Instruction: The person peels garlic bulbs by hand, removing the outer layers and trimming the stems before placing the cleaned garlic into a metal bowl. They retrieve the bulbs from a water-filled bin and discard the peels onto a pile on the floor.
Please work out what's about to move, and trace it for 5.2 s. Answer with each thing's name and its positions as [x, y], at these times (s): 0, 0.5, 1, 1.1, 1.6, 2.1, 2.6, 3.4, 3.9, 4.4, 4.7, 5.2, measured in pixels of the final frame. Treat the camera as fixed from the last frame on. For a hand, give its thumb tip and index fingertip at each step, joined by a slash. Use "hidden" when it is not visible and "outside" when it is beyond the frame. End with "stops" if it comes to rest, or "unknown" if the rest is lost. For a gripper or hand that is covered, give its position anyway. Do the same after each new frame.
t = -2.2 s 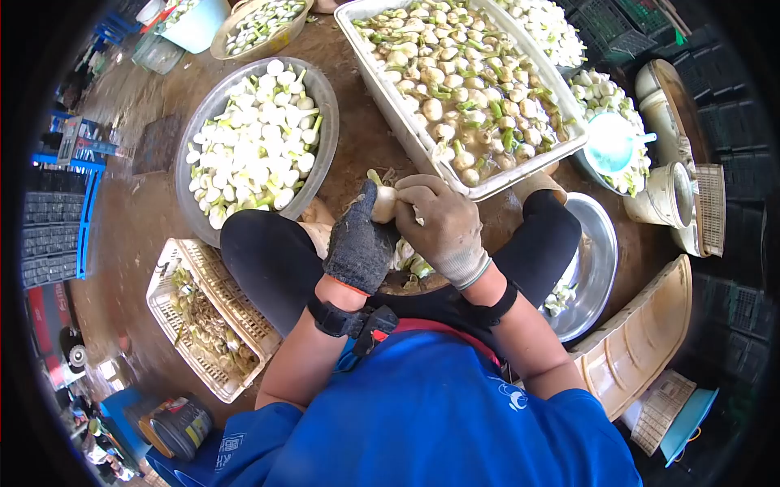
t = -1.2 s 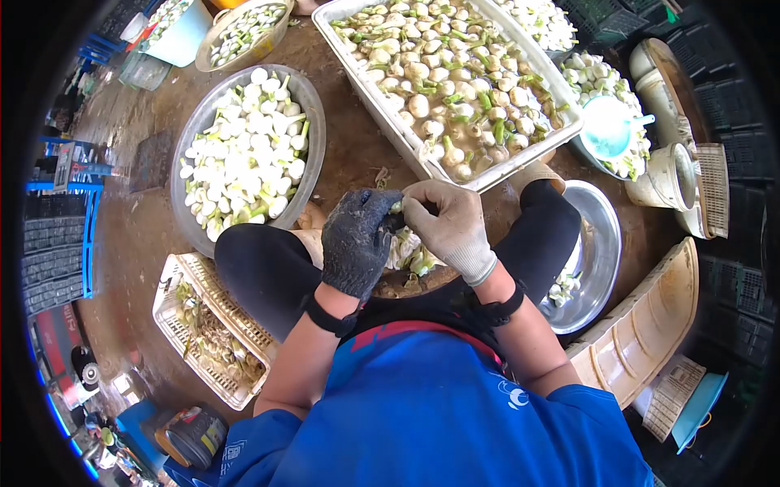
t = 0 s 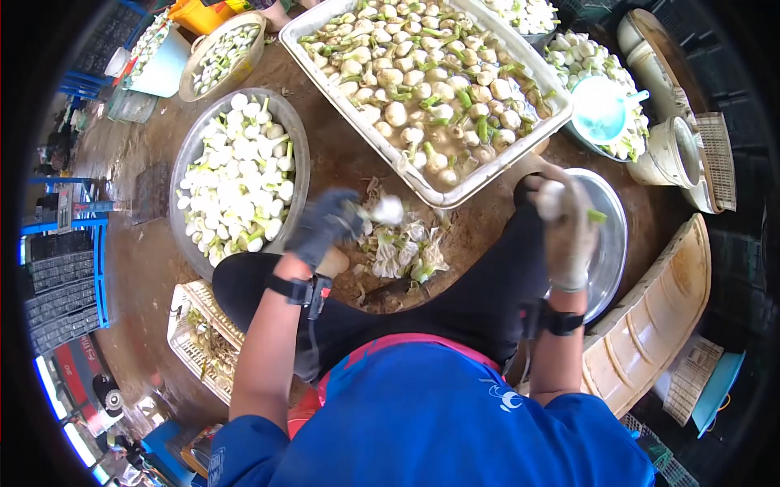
garlic bulb with green stem: hidden hidden [412, 169] [396, 186] [351, 252] [333, 267] [316, 251] [614, 224] hidden hidden hidden hidden
left hand: [347, 221]/[345, 205] [454, 138]/[445, 144] [417, 157]/[421, 157] [384, 173]/[402, 173] [352, 237]/[358, 206] [359, 268]/[347, 244] [302, 236]/[324, 229] [409, 231]/[402, 208] [469, 173]/[465, 168] [434, 238]/[437, 224] [447, 167]/[449, 162] [457, 158]/[462, 159]
right hand: [574, 188]/[552, 174] [612, 235]/[612, 228] [464, 182]/[465, 167] [433, 188]/[432, 174] [372, 226]/[375, 221] [342, 248]/[344, 243] [383, 265]/[381, 243] [612, 219]/[617, 210] [525, 205]/[526, 190] [498, 221]/[497, 206] [479, 214]/[479, 198] [462, 202]/[470, 184]

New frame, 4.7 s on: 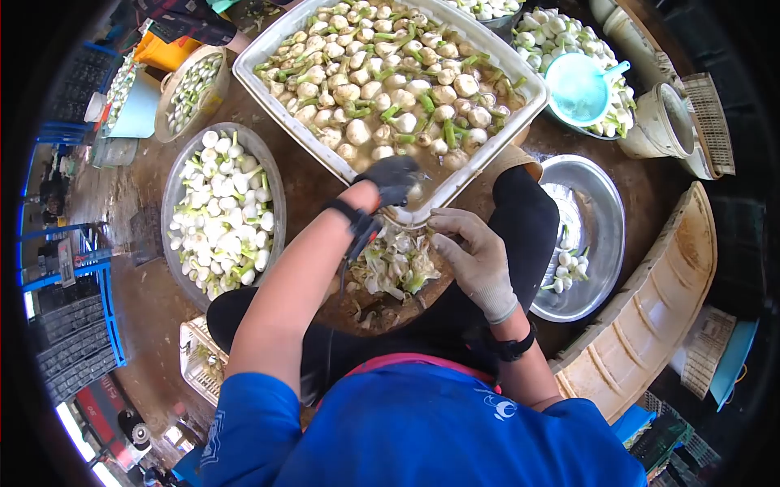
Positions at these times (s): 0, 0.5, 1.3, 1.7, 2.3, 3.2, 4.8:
garlic bulb with green stem: hidden [414, 192] [316, 273] [309, 304] [329, 284] [346, 296] hidden
left hand: [412, 185]/[415, 177] [414, 178]/[422, 177] [303, 260]/[321, 252] [283, 283]/[312, 276] [301, 277]/[308, 260] [287, 291]/[299, 289] [345, 259]/[328, 229]
right hand: [438, 241]/[437, 224] [424, 227]/[432, 203] [330, 271]/[329, 270] [354, 217]/[363, 212] [320, 304]/[333, 285] [360, 318]/[332, 258] [346, 253]/[343, 244]

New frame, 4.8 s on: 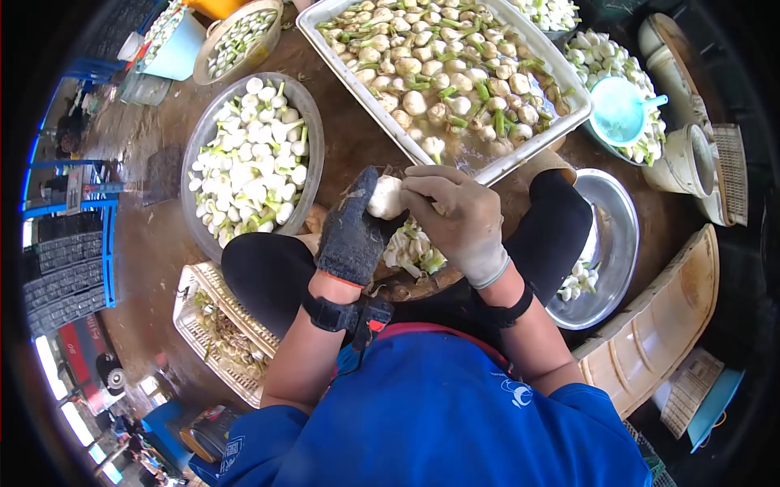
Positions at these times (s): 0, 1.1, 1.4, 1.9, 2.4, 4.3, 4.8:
garlic bulb with green stem: [386, 197] [366, 250] [375, 258] [396, 237] [440, 193] hidden hidden
garlic bulb with green stem: hidden hidden hidden hidden hidden [377, 221] [360, 242]
left hand: [398, 208]/[386, 177] [383, 252]/[384, 223] [369, 238]/[382, 233] [382, 212]/[378, 197] [423, 217]/[411, 170] [386, 229]/[386, 193] [382, 251]/[380, 221]
right hand: [415, 194]/[415, 184] [374, 207]/[378, 208] [377, 210]/[380, 211] [404, 214]/[407, 198] [466, 202]/[478, 189] [406, 204]/[412, 199] [376, 222]/[379, 211]

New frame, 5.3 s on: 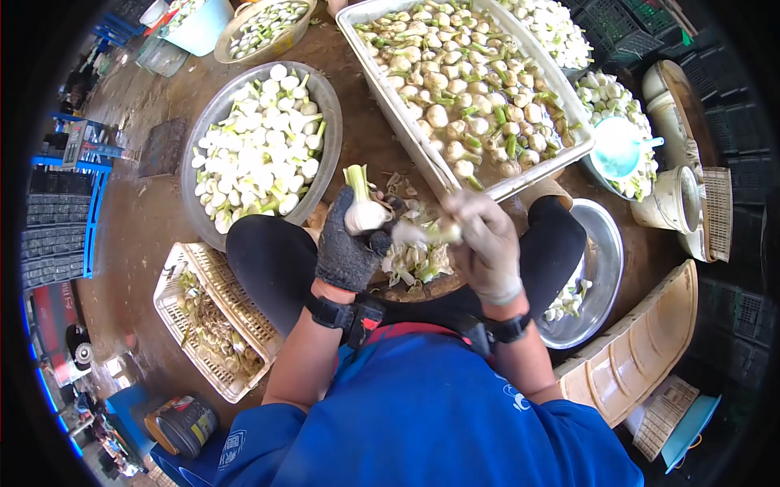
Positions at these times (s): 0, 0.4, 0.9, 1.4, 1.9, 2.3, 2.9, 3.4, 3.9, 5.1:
garlic bulb with green stem: [364, 213] [417, 229] [443, 199] hidden hidden hidden hidden hidden hidden hidden
garlic bulb with green stem: hidden hidden hidden hidden [446, 202] [419, 210] [396, 246] [402, 255] [370, 208] [474, 205]
left hand: [362, 200]/[377, 192] [402, 203]/[412, 196] [429, 236]/[419, 181] [312, 178]/[316, 164] [431, 169]/[461, 186] [432, 228]/[426, 190] [401, 245]/[400, 218] [401, 225]/[417, 232] [390, 213]/[386, 197] [394, 199]/[406, 189]
right hand: [460, 224]/[450, 218] [426, 206]/[433, 189] [456, 221]/[459, 204] [475, 179]/[481, 174] [478, 192]/[475, 177] [445, 212]/[446, 203] [485, 169]/[486, 169] [434, 224]/[427, 226] [455, 225]/[445, 223] [509, 231]/[512, 214]

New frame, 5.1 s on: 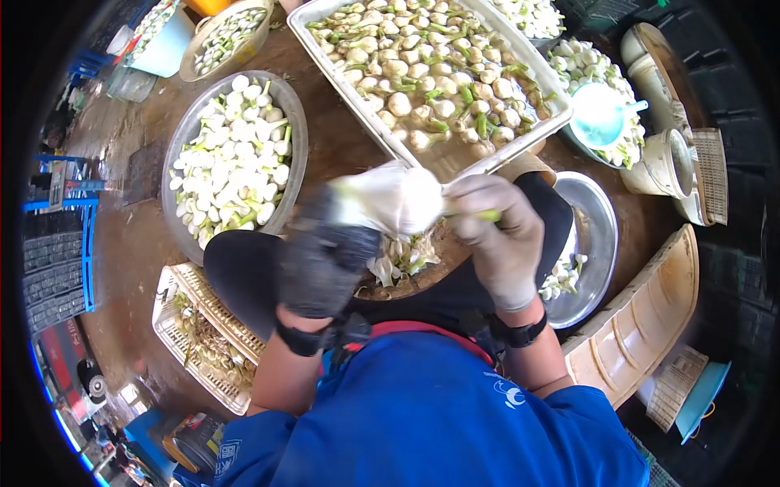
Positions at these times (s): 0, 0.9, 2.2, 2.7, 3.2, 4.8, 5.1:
garlic bulb with green stem: [416, 201] [418, 184] hidden hidden hidden hidden hidden
garlic bulb with green stem: hidden hidden [413, 140] [374, 203] [350, 225] [365, 215] [380, 203]
left hand: [337, 203]/[351, 191] [339, 176]/[337, 188] [397, 172]/[411, 180] [361, 194]/[388, 182] [364, 225]/[361, 201] [351, 192]/[364, 188] [330, 183]/[334, 169]
right hand: [459, 225]/[463, 205] [451, 178]/[444, 173] [415, 160]/[411, 124] [398, 202]/[396, 189] [376, 222]/[376, 215] [387, 229]/[398, 190] [414, 215]/[412, 197]

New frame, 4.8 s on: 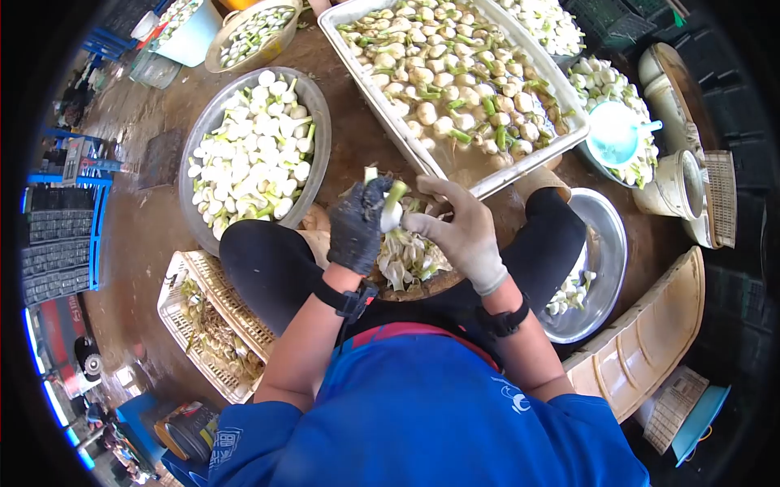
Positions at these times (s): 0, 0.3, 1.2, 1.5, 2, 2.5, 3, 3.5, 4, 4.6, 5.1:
garlic bulb with green stem: [389, 213] [407, 200] hidden hidden hidden hidden hidden hidden hidden hidden hidden
garlic bulb with green stem: [444, 127] [444, 127] [444, 127] [438, 133] [396, 208] [386, 242] [382, 240] [390, 243] [388, 244] [416, 234] [424, 225]
left hand: [377, 189]/[389, 187] [357, 179]/[361, 167] [312, 182]/[321, 170] [392, 160]/[422, 167] [414, 214]/[406, 185] [367, 216]/[387, 208] [354, 212]/[380, 216] [398, 241]/[395, 213] [393, 241]/[396, 227] [393, 213]/[401, 196] [403, 217]/[406, 204]
right hand: [410, 227]/[423, 191] [439, 214]/[438, 197] [460, 139]/[462, 132] [465, 152]/[465, 139] [422, 207]/[420, 194] [420, 180]/[420, 175] [424, 178]/[432, 181] [408, 208]/[408, 212] [422, 193]/[405, 200] [411, 197]/[410, 197] [415, 213]/[407, 198]

